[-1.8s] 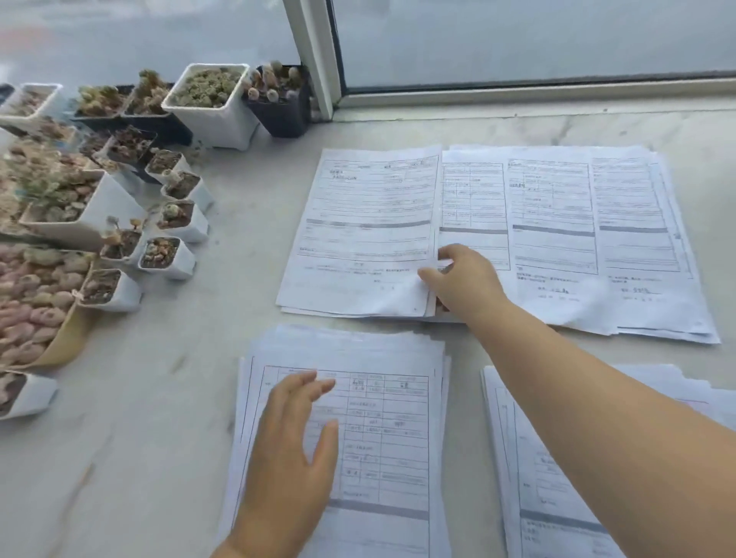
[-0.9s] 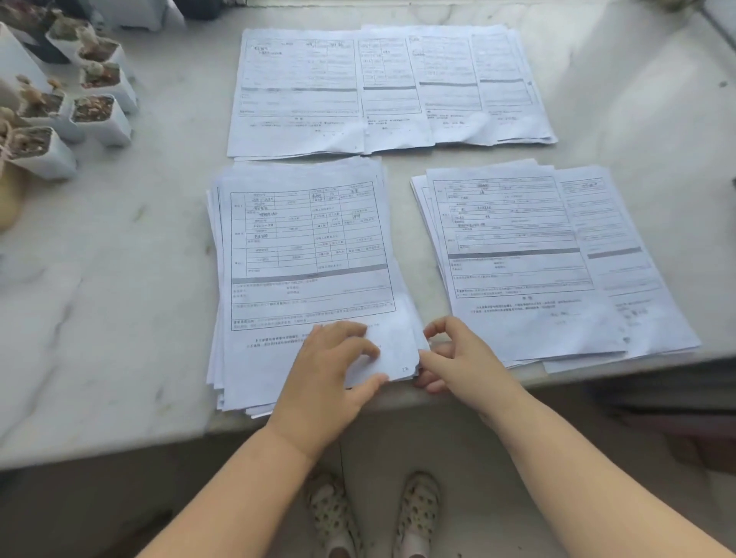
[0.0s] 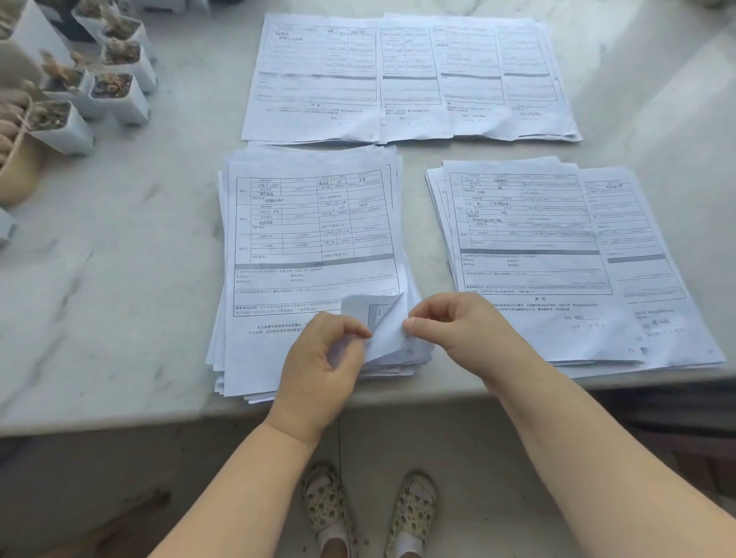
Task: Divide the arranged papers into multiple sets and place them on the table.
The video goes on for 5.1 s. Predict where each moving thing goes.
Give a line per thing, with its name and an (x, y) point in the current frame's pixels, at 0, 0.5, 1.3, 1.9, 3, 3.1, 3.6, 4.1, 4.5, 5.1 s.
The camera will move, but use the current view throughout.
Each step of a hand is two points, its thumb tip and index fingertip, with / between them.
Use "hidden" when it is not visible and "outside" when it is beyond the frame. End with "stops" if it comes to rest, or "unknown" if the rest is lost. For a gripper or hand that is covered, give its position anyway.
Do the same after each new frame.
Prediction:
set of printed forms: (316, 267) (315, 270) (315, 269) (322, 269) (326, 171) (342, 158) (525, 13) (494, 27) (437, 42) (379, 61)
set of printed forms: (314, 78) (314, 78) (314, 78) (314, 78) (314, 78) (314, 78) (314, 78) (316, 75) (272, 28) (299, 70)
left hand: (367, 341)/(371, 337) (349, 324)/(341, 310) (348, 328)/(348, 328) (366, 325)/(363, 306) (292, 200)/(293, 178) (318, 168)/(316, 149) (378, 135)/(343, 97) (367, 131)/(352, 107) (273, 86)/(284, 108) (336, 127)/(350, 107)
right hand: (402, 322)/(405, 331) (412, 334)/(419, 340) (413, 292)/(407, 301) (410, 335)/(424, 317) (429, 216)/(411, 195) (444, 192)/(430, 176) (544, 91)/(539, 91) (532, 88)/(520, 91) (481, 92)/(470, 97) (439, 95)/(434, 94)

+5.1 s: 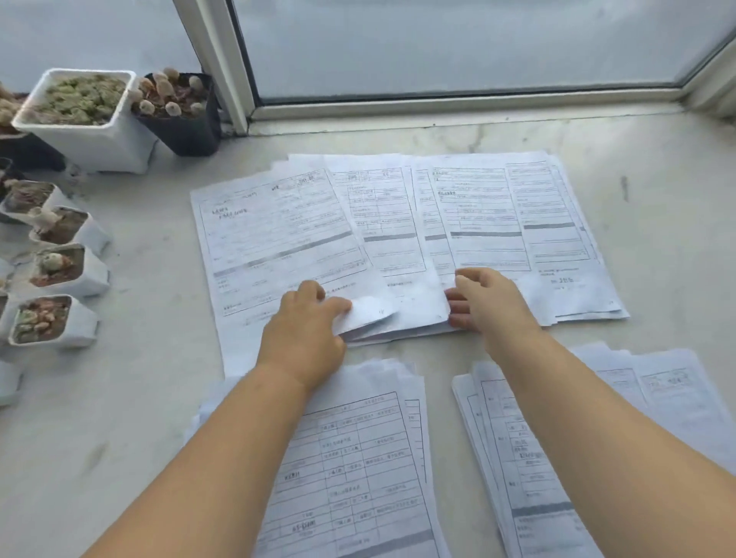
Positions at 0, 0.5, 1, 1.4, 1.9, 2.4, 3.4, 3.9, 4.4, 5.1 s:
set of printed forms: (382, 236) (390, 251) stops
set of printed forms: (345, 483) (345, 483) (345, 483) (329, 508) (330, 513) (332, 518) (333, 525) (386, 547) (514, 232) (270, 228)
left hand: (336, 326)/(350, 293) (330, 480)/(346, 438) outside outside outside outside outside outside (296, 338)/(252, 294) (134, 364)/(126, 291)
right hand: (458, 279)/(451, 274) outside outside outside outside outside outside outside (528, 317)/(524, 288) (338, 277)/(318, 266)

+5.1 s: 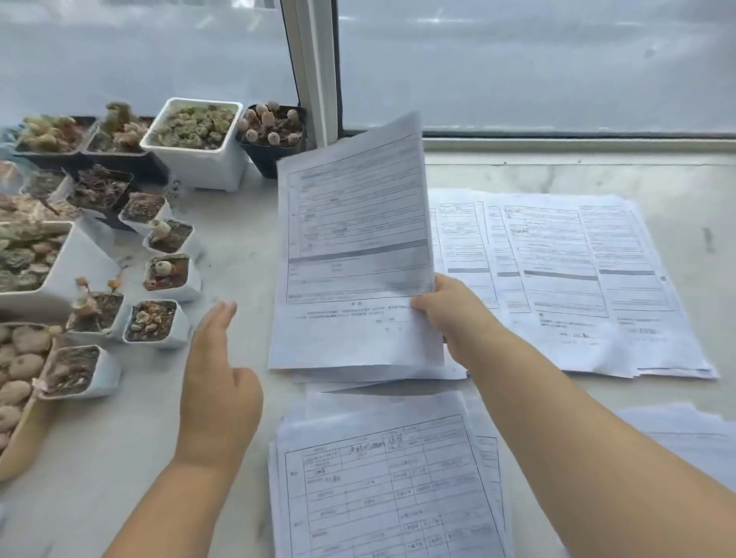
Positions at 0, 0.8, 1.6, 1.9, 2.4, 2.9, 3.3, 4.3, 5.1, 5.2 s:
set of printed forms: (354, 253) (304, 293) stops
set of printed forms: (385, 500) (385, 500) (385, 500) (385, 500) (380, 513) (377, 510) (378, 515) (487, 354) (617, 207) (585, 211)
left hand: (229, 372)/(230, 303) outside outside outside outside outside outside outside/(409, 512) (540, 368)/(513, 342) (538, 365)/(514, 348)
right hand: (417, 306)/(401, 295) outside outside outside outside outside outside outside/(665, 553) (657, 306)/(663, 290) (633, 308)/(645, 289)

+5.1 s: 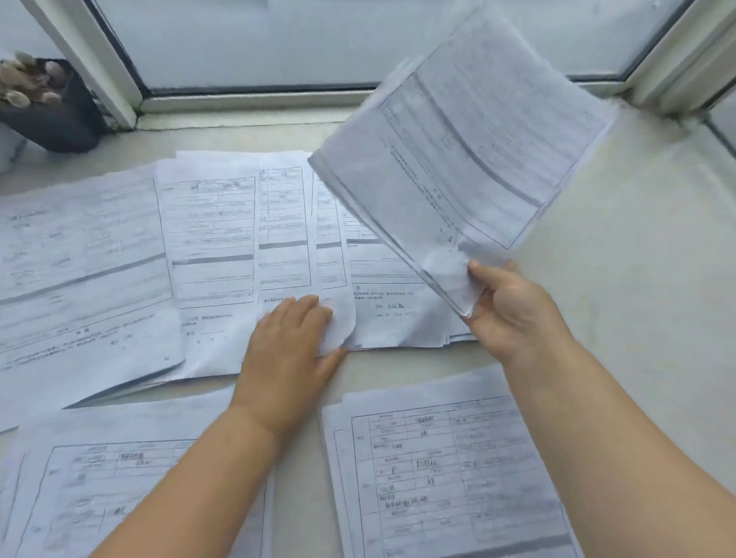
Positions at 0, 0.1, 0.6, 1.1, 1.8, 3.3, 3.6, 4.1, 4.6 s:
set of printed forms: (210, 265) (210, 265) (210, 265) (210, 265) (156, 207) (207, 263) stops
set of printed forms: (460, 161) (436, 167) (421, 196) (432, 192) (390, 209) (358, 226) (360, 228) stops
left hand: (343, 347)/(327, 320) (333, 345)/(326, 327) (358, 329)/(339, 293) (303, 339)/(318, 282) (172, 320)/(189, 319) (250, 349)/(269, 308) (251, 346)/(269, 306) (253, 345)/(275, 311) outside/(188, 554)
right hand: (461, 268)/(461, 249) (441, 271)/(445, 250) (435, 275)/(437, 255) (440, 269)/(449, 254) (442, 281)/(426, 264) (387, 292)/(400, 308) (389, 325)/(406, 324) (464, 294)/(452, 298) outside

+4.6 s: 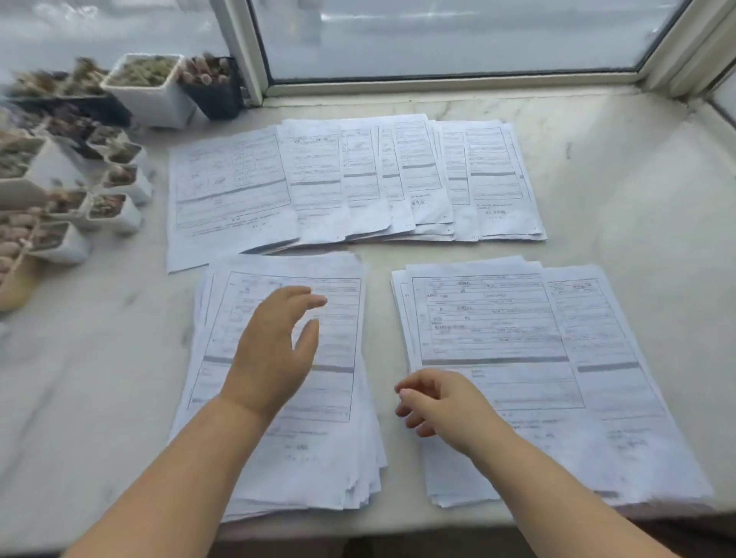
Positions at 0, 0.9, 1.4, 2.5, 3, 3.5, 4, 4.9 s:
set of printed forms: (287, 380) (287, 380) (276, 370) (275, 369) (277, 367) (275, 367) (278, 367) (287, 365)
left hand: (312, 321)/(325, 301) (313, 511)/(309, 465) (294, 488)/(307, 457) (297, 463)/(310, 459) (286, 432)/(273, 441) (314, 490)/(311, 454) (292, 444)/(292, 429) (231, 437)/(269, 435)
right hand: (405, 393)/(395, 395) (365, 462)/(347, 467) (348, 467)/(352, 469) (350, 451)/(350, 441) (344, 449)/(339, 457) (351, 434)/(332, 447) (345, 450)/(339, 413) (355, 433)/(334, 419)

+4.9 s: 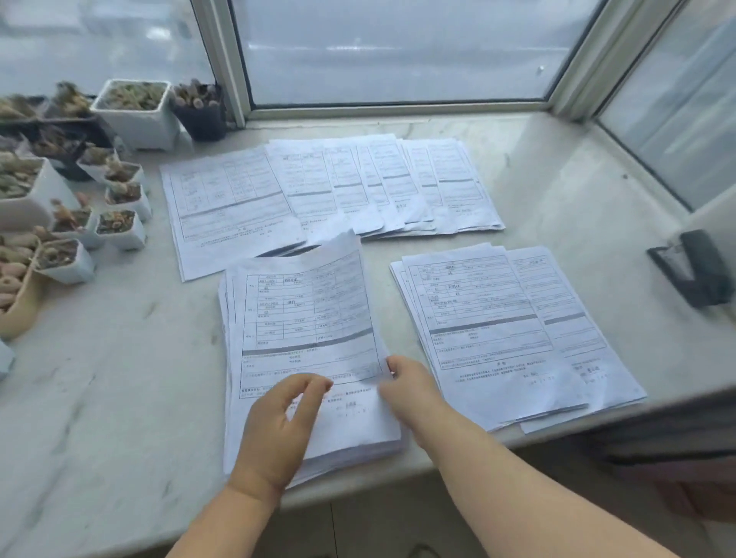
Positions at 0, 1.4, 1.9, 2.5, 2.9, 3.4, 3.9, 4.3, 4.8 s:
set of printed forms: (313, 351) (469, 145) (440, 144) (439, 141) (462, 164) (448, 181) (450, 175) stops
set of printed forms: (428, 186) (428, 186) (432, 201) (430, 209) (362, 167) (429, 184) (433, 177) stops
left hand: (319, 383)/(335, 388) (450, 228)/(445, 231) (427, 213)/(429, 211) (429, 220)/(427, 209) (371, 218)/(379, 222) (428, 232)/(428, 215) (428, 204)/(428, 214) (439, 205)/(429, 217) (447, 210)/(436, 209)
right hand: (390, 391)/(369, 384) (477, 193)/(479, 180) (464, 193)/(462, 177) (465, 187)/(462, 169) (506, 197)/(494, 182) (457, 206)/(450, 207) (455, 205)/(454, 212) (448, 196)/(457, 207) (454, 189)/(459, 199)

